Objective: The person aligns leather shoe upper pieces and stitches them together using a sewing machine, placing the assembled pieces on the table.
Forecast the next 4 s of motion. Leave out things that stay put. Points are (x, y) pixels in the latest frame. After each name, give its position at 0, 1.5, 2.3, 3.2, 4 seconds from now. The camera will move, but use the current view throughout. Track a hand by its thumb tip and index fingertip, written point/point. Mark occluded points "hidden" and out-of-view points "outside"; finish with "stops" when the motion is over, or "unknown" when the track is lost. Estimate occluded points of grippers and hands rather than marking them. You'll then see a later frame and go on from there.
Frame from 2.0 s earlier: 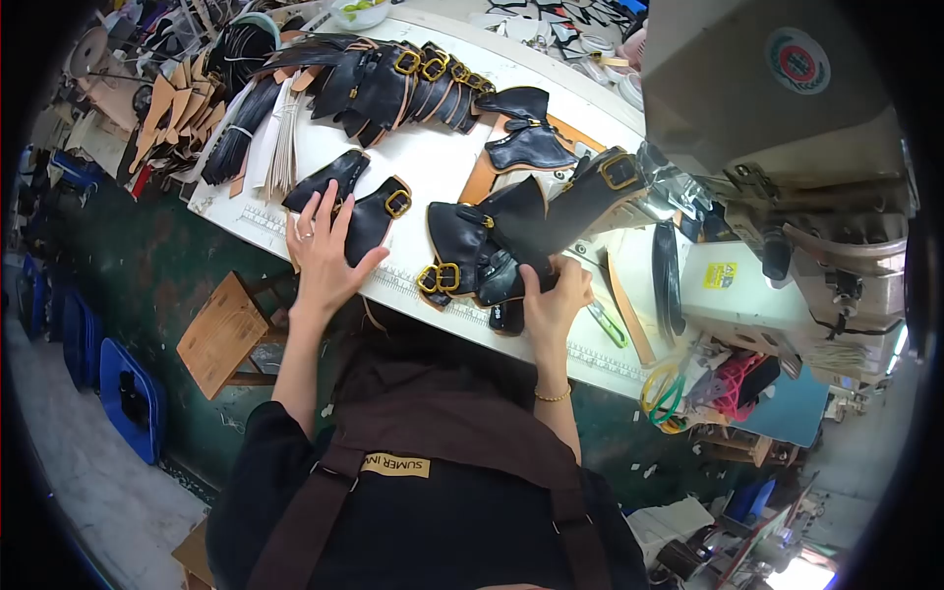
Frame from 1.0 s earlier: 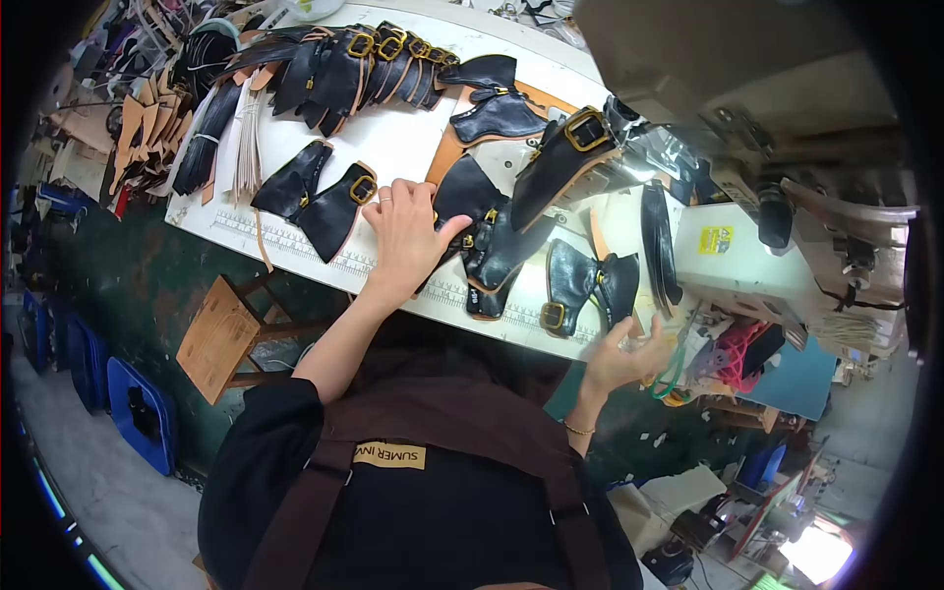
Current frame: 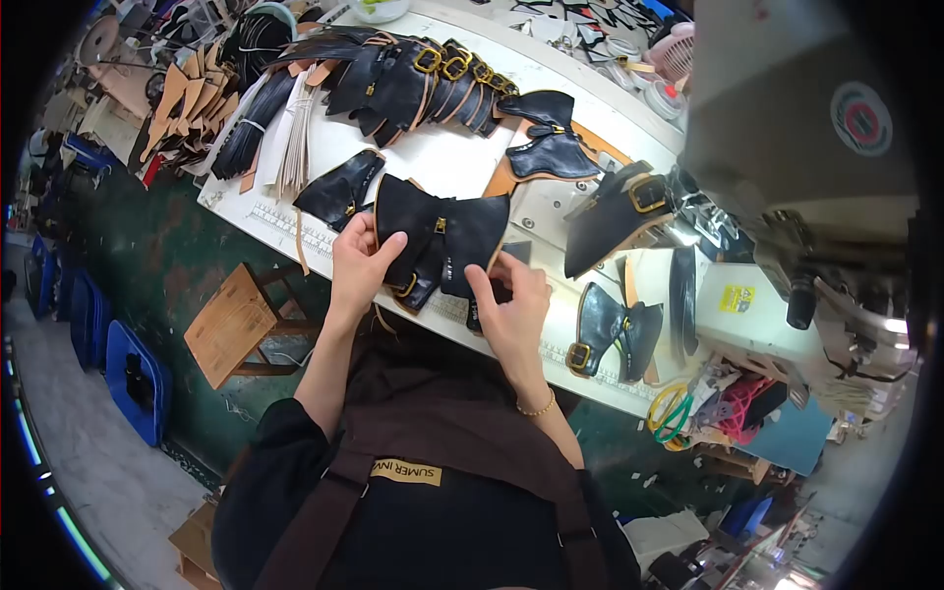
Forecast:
black leather shoe upper with gold buckle and long strap: (612, 218) (612, 218) (612, 218) (612, 218) (597, 205)
black leather shoe upper with gold buckle and zipper: (440, 233) (290, 145) (329, 205) hidden hidden
black leather shoe upper with gold buckle and zipper: (546, 134) (546, 134) (496, 171) (417, 214) (403, 184)
left hand: (398, 241)/(393, 223) (257, 150)/(268, 157) (322, 191)/(300, 170) (391, 220)/(371, 196) (605, 211)/(608, 199)
right hand: (480, 276)/(499, 267) (499, 257)/(495, 240) (488, 95)/(507, 94) (448, 253)/(465, 220) (651, 263)/(646, 263)

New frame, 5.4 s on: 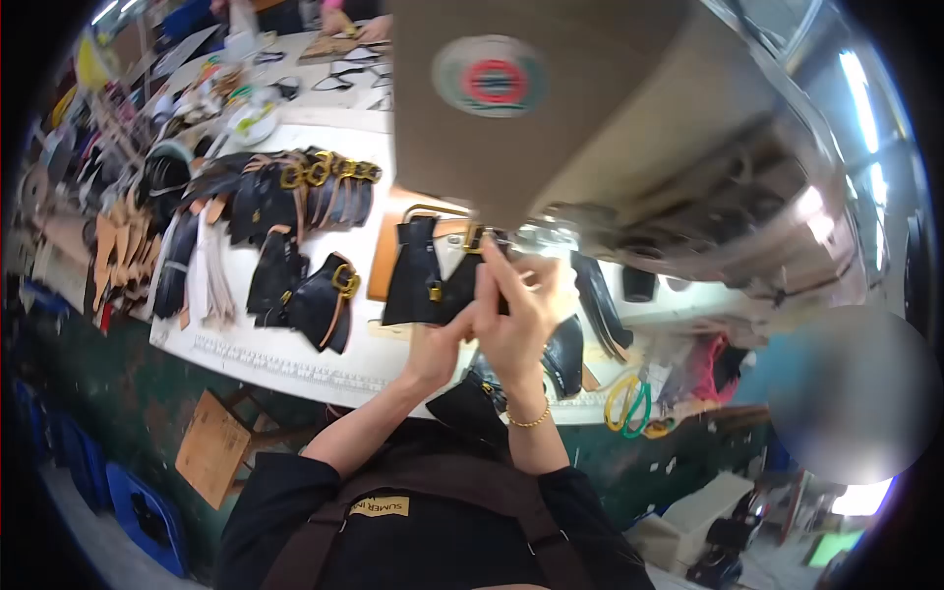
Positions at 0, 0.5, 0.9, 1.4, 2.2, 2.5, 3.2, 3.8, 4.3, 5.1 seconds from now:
black leather shoe upper with gold buckle and long strap: (443, 280) (436, 273) (434, 275) (429, 273) (439, 252) (438, 239) (416, 219) (379, 162) (250, 203) (281, 173)
left hand: (482, 308)/(477, 280) (466, 323)/(461, 305) (452, 324)/(443, 301) (464, 289)/(463, 274) (482, 274)/(476, 268) (476, 258)/(473, 252) (474, 217)/(479, 221) (397, 161)/(409, 154) (248, 189)/(253, 194) (305, 210)/(296, 225)
right hand: (489, 276)/(482, 249) (508, 292)/(502, 291) (497, 299)/(487, 308) (490, 317)/(485, 323) (507, 291)/(498, 295) (503, 280)/(493, 282) (503, 266)/(494, 278) (523, 301)/(511, 313) (531, 327)/(521, 339) (575, 359)/(589, 357)

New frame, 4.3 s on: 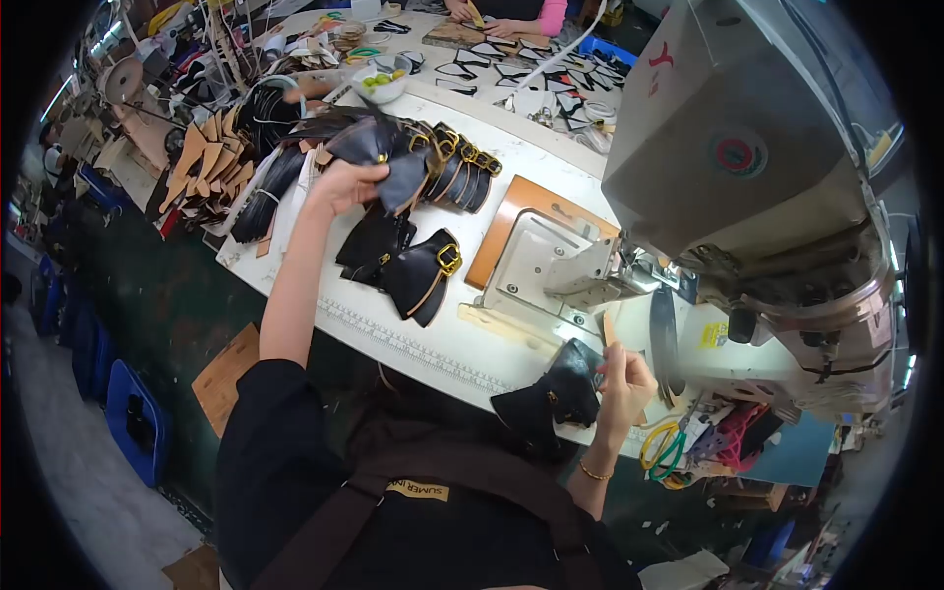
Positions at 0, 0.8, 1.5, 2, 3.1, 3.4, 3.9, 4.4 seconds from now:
black leather shoe upper with gold buckle and long strap: (383, 156) (408, 139) stops
black leather shoe upper with gold buckle and zipper: hidden (623, 380) (660, 379) (584, 324) (589, 299) (590, 297) (609, 278) (606, 258)
black leather shoe upper with gold buckle and zipper: (552, 395) (552, 395) (530, 343) (533, 356) stops
left hand: (385, 142)/(386, 149) (441, 180)/(424, 192) (528, 339)/(534, 311) (605, 287)/(589, 292) (615, 244)/(614, 241) (614, 227)/(617, 220) (631, 298)/(602, 297) (620, 292)/(582, 293)
right hand: (619, 348)/(606, 358) (635, 391)/(647, 393) (678, 380)/(677, 373) (599, 330)/(591, 337) (612, 301)/(597, 306) (617, 294)/(603, 302) (624, 300)/(609, 304) (625, 309)/(619, 304)

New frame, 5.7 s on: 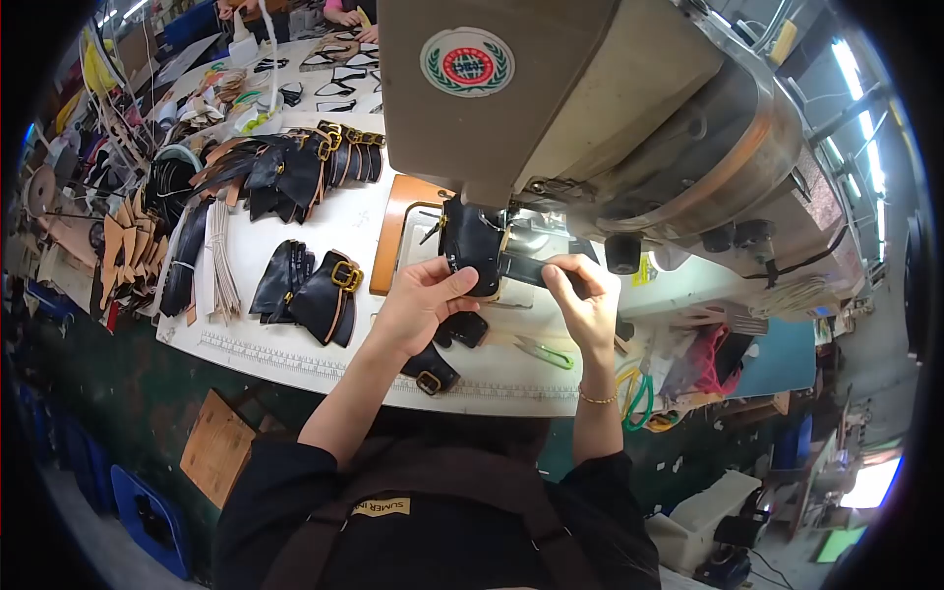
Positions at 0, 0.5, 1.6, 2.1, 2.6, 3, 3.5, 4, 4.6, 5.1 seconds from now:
black leather shoe upper with gold buckle and zipper: (470, 246) (471, 247) (470, 245) (471, 244) (471, 236) (477, 230) (481, 225) (435, 216) (428, 223) (424, 243)
black leather strap with tan underside: (534, 271) (543, 257) (529, 271) (547, 268) (537, 243) (538, 231) hidden hidden hidden hidden
left hand: (470, 275)/(477, 272) (468, 272)/(476, 267) (480, 278)/(482, 264) (490, 277)/(488, 274) (493, 245)/(488, 239) (489, 233)/(488, 230) (485, 223)/(489, 225) (471, 220)/(481, 243) (478, 227)/(487, 268) (400, 212)/(398, 222)
right hand: (549, 273)/(546, 275) (569, 260)/(562, 263) (546, 267)/(553, 274) (578, 255)/(578, 262) (554, 263)/(565, 238) (544, 275)/(526, 255) (544, 267)/(538, 249) (553, 262)/(561, 234) (547, 269)/(555, 242) (565, 256)/(561, 250)

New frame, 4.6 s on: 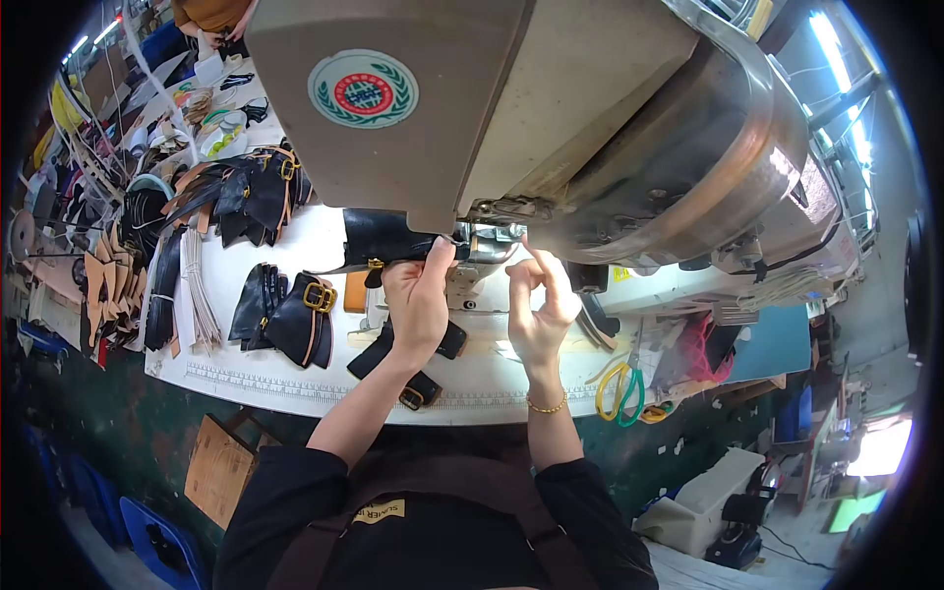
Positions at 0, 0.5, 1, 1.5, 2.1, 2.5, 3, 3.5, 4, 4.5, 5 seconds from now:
black leather shoe upper with gold buckle and zipper: (386, 243) (390, 260) (472, 319) (483, 298) (476, 272) (471, 258) (465, 254) (464, 254) (461, 243) (485, 270) (471, 266)
left hand: (438, 243)/(452, 285) (360, 233)/(361, 240) (451, 326)/(450, 303) (459, 296)/(456, 293) (443, 252)/(439, 244) (449, 248)/(441, 239) (462, 270)/(447, 228) (444, 256)/(441, 237) (448, 253)/(447, 249) (441, 200)/(451, 186) (465, 295)/(468, 302)
right hand: (518, 278)/(524, 250) (538, 261)/(533, 255) (514, 337)/(508, 308) (520, 311)/(517, 288) (508, 295)/(512, 275) (544, 272)/(563, 259) (493, 248)/(505, 249) (473, 300)/(489, 263) (517, 272)/(497, 245) (508, 294)/(485, 272) (489, 317)/(472, 287)

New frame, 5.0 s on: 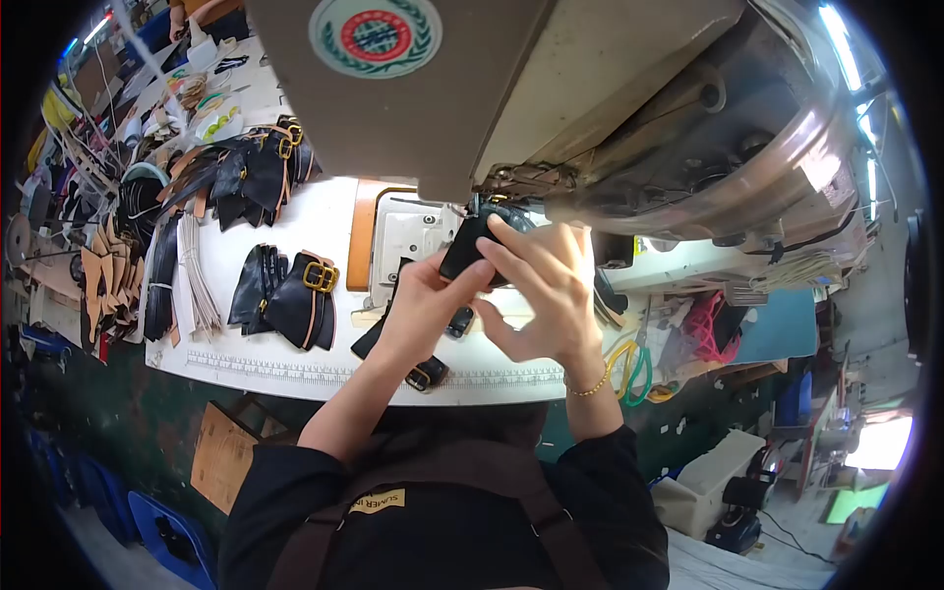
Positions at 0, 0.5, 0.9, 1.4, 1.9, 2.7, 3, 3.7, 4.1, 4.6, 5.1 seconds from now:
black leather shoe upper with gold buckle and zipper: (479, 240) (463, 244) (455, 245) (453, 243) (458, 233) (459, 224) (467, 200) stops
black leather shoe upper with gold buckle and zipper: (282, 296) (282, 296) (282, 296) (282, 296) (282, 296) (282, 296) (282, 296) (254, 294) (141, 362) (226, 351) (225, 349)
left hand: (474, 270)/(477, 278) (454, 225)/(446, 220) (457, 231)/(450, 221) (456, 222)/(456, 214) (456, 260)/(457, 262) (462, 244)/(461, 253) (423, 287)/(416, 288) (229, 309)/(213, 301) (130, 381)/(126, 367) (190, 357)/(191, 347) (203, 380)/(195, 355)
right hand: (500, 294)/(483, 262) (492, 276)/(487, 248) (510, 264)/(501, 238) (520, 250)/(511, 225) (508, 268)/(507, 262) (496, 246)/(491, 269) (490, 260)/(483, 283) (462, 315)/(465, 325) (337, 292)/(341, 279) (304, 286)/(304, 258) (309, 290)/(306, 260)

